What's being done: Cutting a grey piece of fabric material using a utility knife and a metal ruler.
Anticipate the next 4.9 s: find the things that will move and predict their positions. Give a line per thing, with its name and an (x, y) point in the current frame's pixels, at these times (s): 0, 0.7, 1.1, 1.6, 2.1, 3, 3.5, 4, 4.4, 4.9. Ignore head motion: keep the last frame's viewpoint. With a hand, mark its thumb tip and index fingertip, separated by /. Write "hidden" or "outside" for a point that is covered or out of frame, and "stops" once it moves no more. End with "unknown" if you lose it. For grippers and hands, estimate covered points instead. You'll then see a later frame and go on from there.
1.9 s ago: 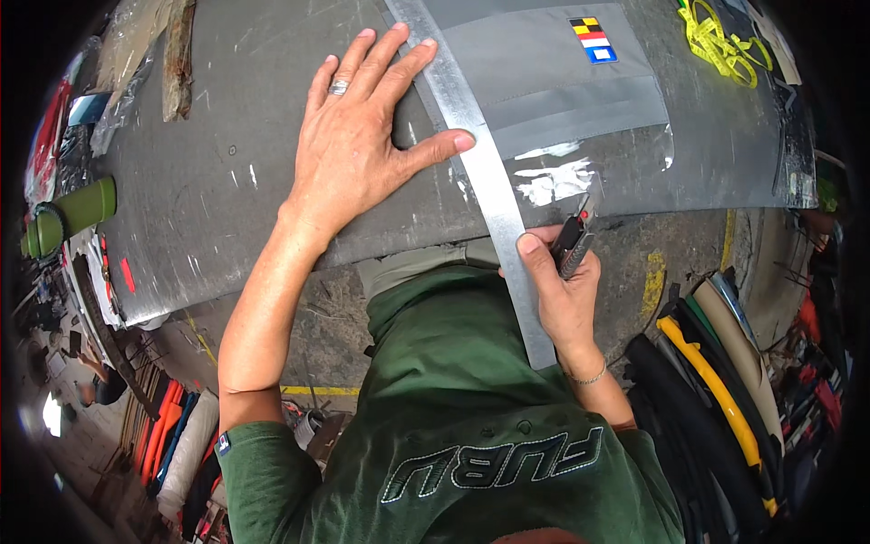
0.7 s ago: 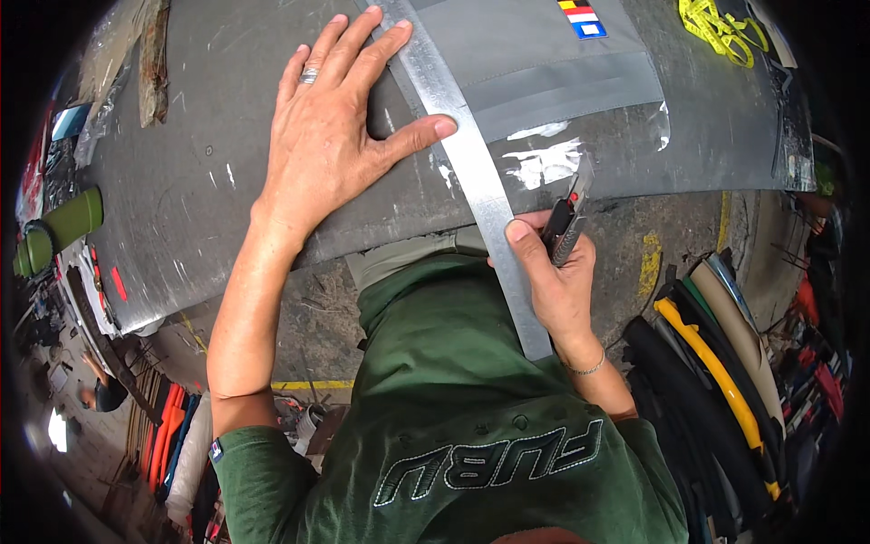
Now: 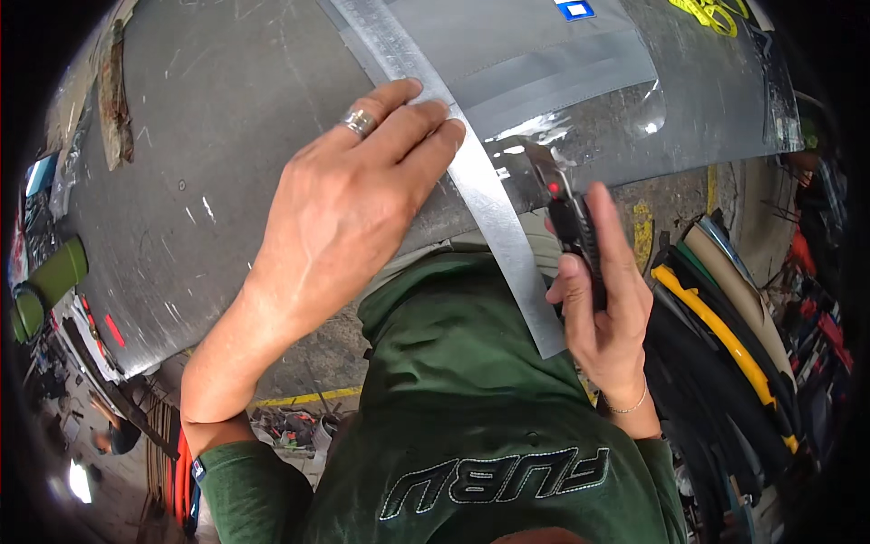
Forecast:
black and red utility knife: (571, 224) (515, 182) (512, 178) (513, 163) (519, 170) (635, 73) (459, 70) (461, 74) stops
left hand: (429, 160)/(449, 130) (451, 192)/(462, 134) (453, 194)/(462, 134) (452, 192)/(462, 131) stops
right hand: (577, 257)/(596, 184) (547, 233)/(527, 146) (548, 227)/(526, 149) (568, 228)/(522, 137) (575, 235)/(527, 145) outside outside outside outside outside

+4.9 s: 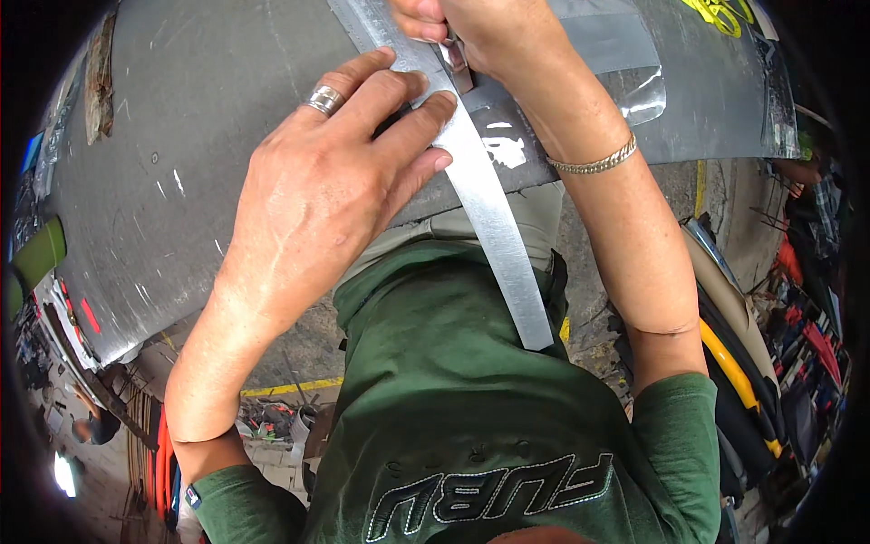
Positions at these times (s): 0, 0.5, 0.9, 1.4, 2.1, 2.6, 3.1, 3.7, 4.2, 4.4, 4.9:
long metal ruler: (440, 98) (440, 98) (444, 100) (445, 96) (445, 97) (417, 79) (477, 9) (609, 19) (634, 43) stops
black and red utility knife: (453, 49) (455, 51) (451, 61) (452, 58) (447, 51) (594, 104) (591, 251) (641, 180) (788, 199) (741, 196) (669, 200)
grey fabric piece with flag patch: (574, 27) (574, 27) (574, 27) (574, 27) (574, 27) (574, 27) (574, 27) (324, 50) (368, 32) (364, 37) (406, 60)
left hand: (433, 161)/(448, 106) (437, 161)/(449, 107) (438, 162)/(454, 107) (439, 161)/(455, 106) (443, 156)/(453, 103) (437, 155)/(440, 105) (323, 12)/outside (388, 79)/outside (292, 63)/outside (264, 121)/(240, 39) (295, 132)/(261, 49)

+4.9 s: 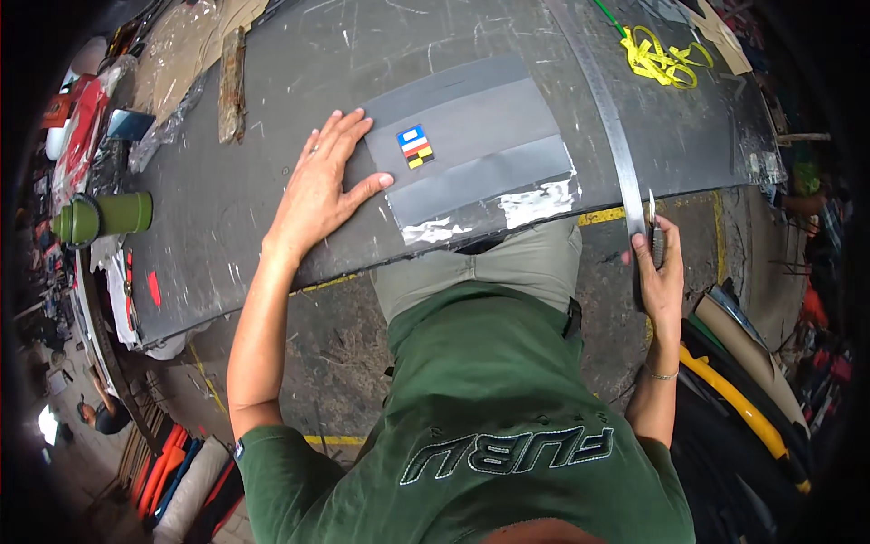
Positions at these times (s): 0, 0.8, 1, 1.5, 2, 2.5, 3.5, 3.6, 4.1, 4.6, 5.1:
long metal ruler: (609, 120) (454, 133) (449, 133) stops
black and red utility knife: (655, 238) (557, 300) (534, 297) (528, 281) (513, 282) (500, 296) (510, 285) (512, 284) stops
grey fabric piece with flag patch: (465, 143) (519, 120) stops
left hand: (391, 181)/(374, 121) (448, 138)/(400, 82) (448, 147)/(417, 86) (451, 152)/(421, 92) (453, 161)/(419, 94) (448, 160)/(420, 94) unknown
right hand: (638, 237)/(641, 230) (541, 304)/(554, 253) (537, 302)/(538, 243) (526, 290)/(532, 225) (521, 296)/(520, 225) (525, 302)/(515, 224) (515, 298)/(518, 223) (516, 296)/(519, 223) (524, 292)/(521, 228) stops

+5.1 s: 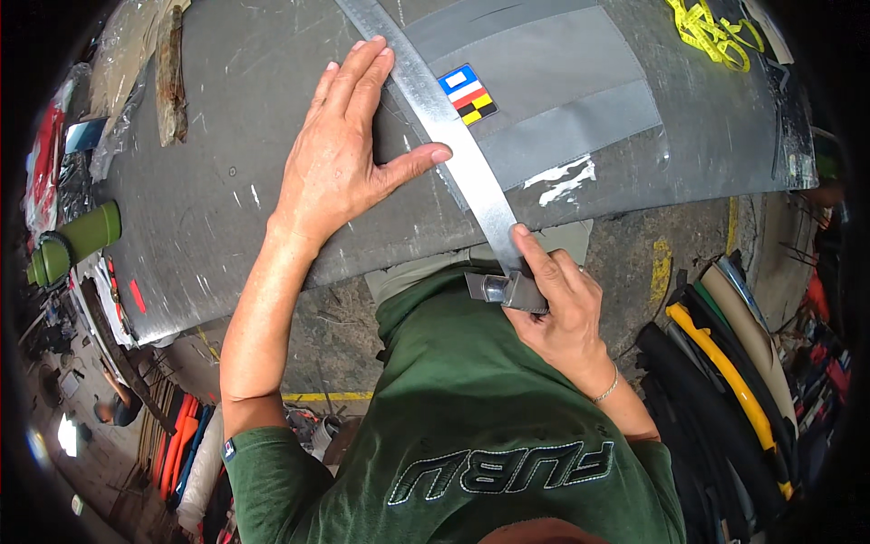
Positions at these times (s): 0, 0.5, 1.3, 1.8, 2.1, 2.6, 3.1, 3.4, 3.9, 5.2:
black and red utility knife: (517, 291) (513, 291) (518, 287) (518, 288) (520, 290) (522, 289) (520, 286) (514, 286) (524, 284) (455, 77)
left hand: (441, 156)/(398, 50) (422, 129)/(395, 51) (364, 115)/(388, 53) (439, 124)/(401, 65) (447, 129)/(411, 72) (448, 129)/(418, 80) (425, 124)/(414, 80) (442, 135)/(411, 75) (448, 138)/(418, 70) unknown
right hand: (523, 294)/(524, 225) (525, 293)/(522, 225) (529, 289)/(525, 222) (528, 292)/(525, 222) (518, 292)/(524, 222) (530, 292)/(525, 223) (528, 287)/(524, 220) (514, 293)/(521, 221) (521, 296)/(526, 225) (498, 121)/(458, 48)

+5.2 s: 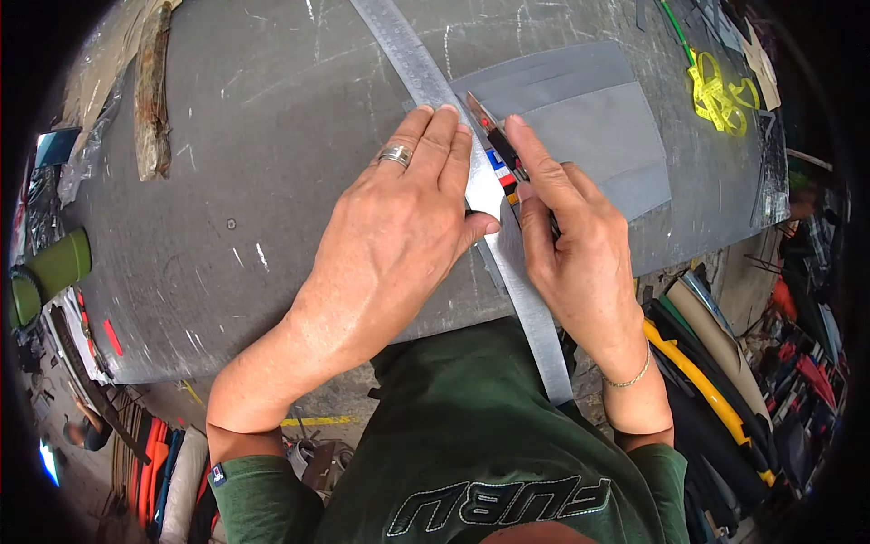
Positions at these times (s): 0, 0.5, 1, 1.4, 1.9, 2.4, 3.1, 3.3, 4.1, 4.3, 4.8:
long metal ruler: hidden (480, 171) (474, 172) (481, 181) (492, 195) (498, 186) (494, 157) hidden hidden hidden (489, 177)
black and red utility knife: (503, 147) (505, 144) (501, 140) (507, 143) (688, 78) (493, 26) (449, 62) (450, 65) (455, 85) (464, 83) (455, 76)
right hand: (536, 196)/(515, 119) (544, 195)/(516, 115) (553, 195)/(514, 125) (561, 205)/(521, 130) (697, 136)/(641, 42) outside outside/(408, 2) outside/(410, 2) outside outside outside

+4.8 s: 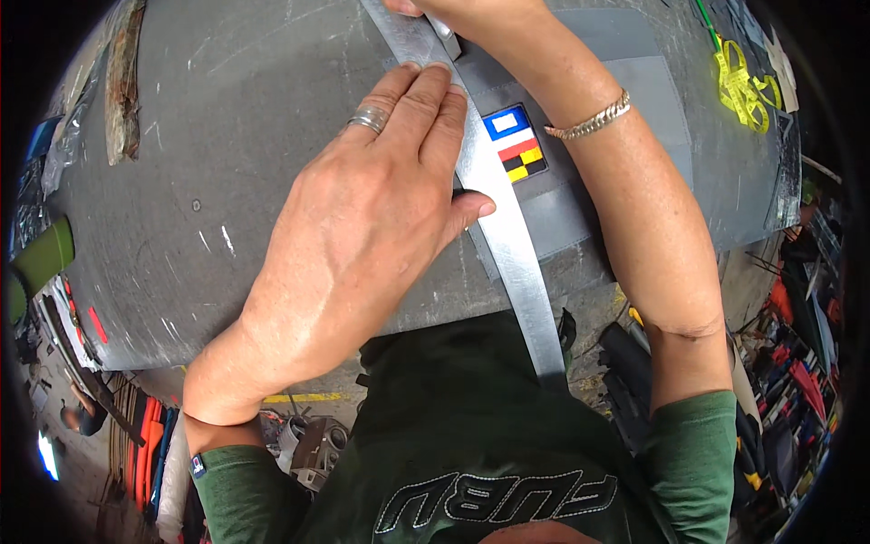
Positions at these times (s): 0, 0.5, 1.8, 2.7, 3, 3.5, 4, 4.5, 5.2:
long metal ruler: (476, 147) (477, 242) (797, 173) stops
black and red utility knife: (442, 30) hidden (745, 153) stops
grey fabric piece with flag patch: (555, 156) (555, 156) (538, 125) (514, 171) (468, 194) (464, 210) (450, 247) (455, 229) (533, 294)
left hand: (477, 204)/(459, 95) (481, 195)/(454, 108) (454, 58)/(439, 13) (417, 103)/(404, 36) (367, 129)/(365, 73) (345, 134)/(351, 90) (586, 220)/(658, 154) (517, 149)/(532, 91) (516, 394)/(680, 377)

